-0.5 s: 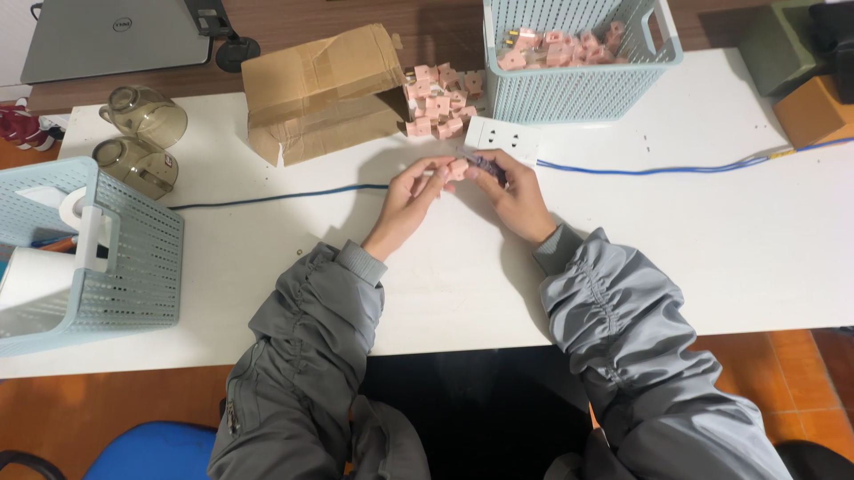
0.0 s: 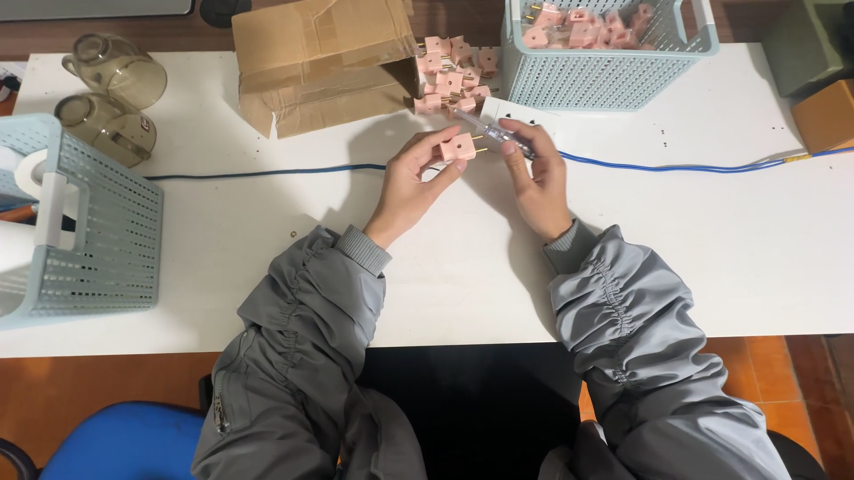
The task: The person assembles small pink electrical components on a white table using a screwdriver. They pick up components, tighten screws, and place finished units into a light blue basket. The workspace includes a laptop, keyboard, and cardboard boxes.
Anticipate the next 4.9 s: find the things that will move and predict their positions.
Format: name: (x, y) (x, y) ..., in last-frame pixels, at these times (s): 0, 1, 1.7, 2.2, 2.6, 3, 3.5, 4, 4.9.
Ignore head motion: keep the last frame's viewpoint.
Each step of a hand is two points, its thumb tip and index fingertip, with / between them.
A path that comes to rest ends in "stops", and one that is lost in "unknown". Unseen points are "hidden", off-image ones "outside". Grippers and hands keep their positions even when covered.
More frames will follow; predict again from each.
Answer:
pink electrical plug: (459, 148) (465, 170) (468, 188) (472, 192) stops
clear-handled screwdriver: (499, 135) (523, 156) (505, 163) (503, 160) (490, 165) (483, 167) (493, 162) (498, 164) (491, 167)
left hand: (465, 165)/(458, 127) (466, 182)/(467, 164) (471, 201)/(470, 181) (473, 207)/(473, 185) (469, 205)/(468, 188) (473, 206)/(470, 191) (474, 210)/(477, 172) (470, 210)/(468, 185) (471, 210)/(465, 190)
right hand: (508, 141)/(503, 117) (522, 158)/(537, 131) (487, 169)/(510, 148) (488, 168)/(511, 136) (494, 166)/(500, 123) (484, 174)/(489, 132) (498, 169)/(512, 123) (503, 168)/(514, 128) (493, 171)/(499, 132)

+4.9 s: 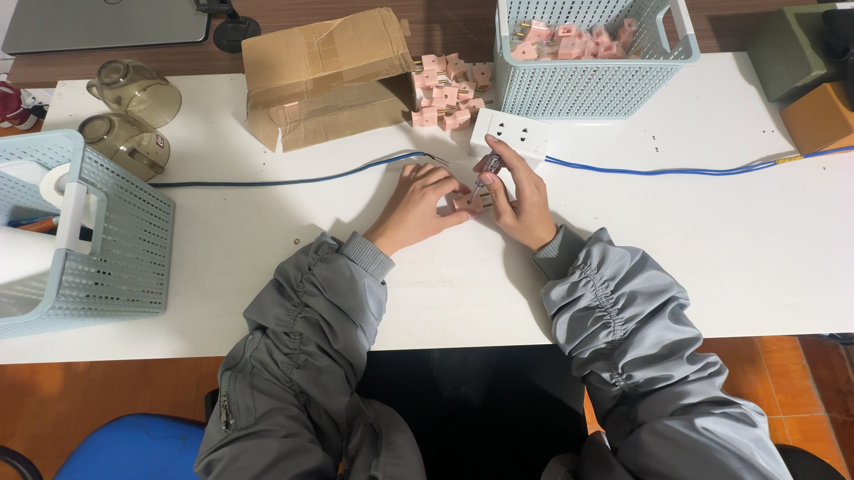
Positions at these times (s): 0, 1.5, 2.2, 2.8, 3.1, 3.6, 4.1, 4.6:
right hand: (488, 175)/(491, 137) (488, 175)/(491, 136) (485, 175)/(488, 146) (474, 178)/(479, 143) (475, 177)/(478, 147) (470, 183)/(471, 156) (485, 175)/(485, 145) (485, 174)/(472, 148)

